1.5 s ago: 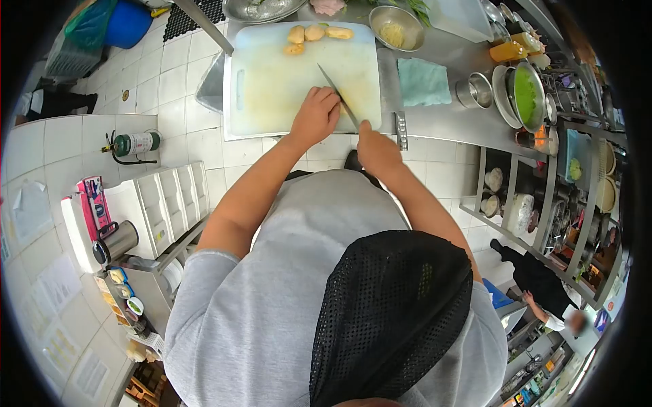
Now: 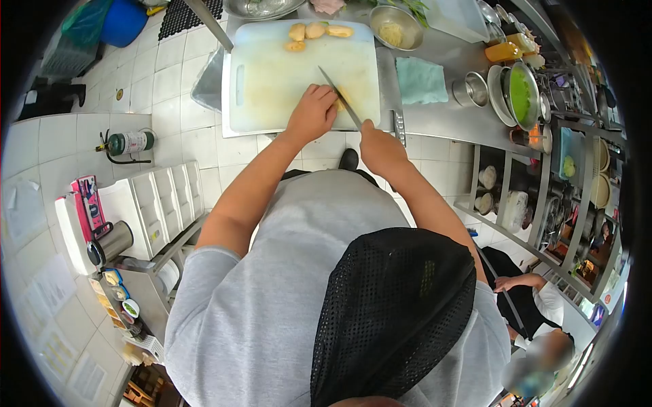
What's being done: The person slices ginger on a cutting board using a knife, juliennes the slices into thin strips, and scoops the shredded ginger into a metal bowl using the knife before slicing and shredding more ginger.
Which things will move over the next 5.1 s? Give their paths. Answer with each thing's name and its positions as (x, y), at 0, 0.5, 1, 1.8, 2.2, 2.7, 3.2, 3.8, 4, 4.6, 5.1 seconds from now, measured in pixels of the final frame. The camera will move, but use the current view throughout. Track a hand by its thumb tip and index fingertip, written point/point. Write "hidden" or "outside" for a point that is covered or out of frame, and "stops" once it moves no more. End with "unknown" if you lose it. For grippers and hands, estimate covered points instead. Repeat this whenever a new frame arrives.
chef's knife: (350, 112) (351, 119) (346, 110) (351, 114) (350, 116) (347, 114) (349, 114) (346, 114) (347, 120) (345, 118) (369, 110)
left hand: (333, 106)/(336, 98) (334, 105)/(336, 96) (333, 107)/(334, 97) (332, 107)/(334, 99) (332, 104)/(333, 99) (330, 106)/(332, 98) (328, 105)/(331, 98) (328, 107)/(330, 101) (329, 105)/(330, 100) (328, 106)/(331, 102) (327, 99)/(326, 77)
right hand: (370, 139)/(371, 134) (371, 149)/(371, 144) (367, 140)/(368, 135) (372, 141)/(372, 137) (371, 144)/(371, 139) (367, 143)/(367, 139) (371, 141)/(370, 138) (364, 141)/(367, 136) (366, 147)/(366, 142) (365, 145)/(365, 141) (384, 137)/(386, 123)

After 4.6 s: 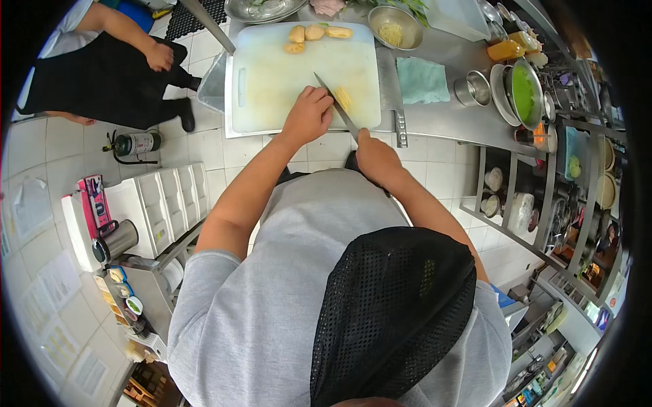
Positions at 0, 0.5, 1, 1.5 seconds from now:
chef's knife: (345, 118) (368, 109) (381, 129) (398, 133)
left hand: (328, 106)/(330, 102) (325, 99)/(324, 78) (358, 117)/(370, 99) (344, 102)/(345, 75)
right hand: (365, 145)/(366, 141) (384, 136)/(385, 123) (395, 158)/(396, 137) (417, 171)/(417, 153)

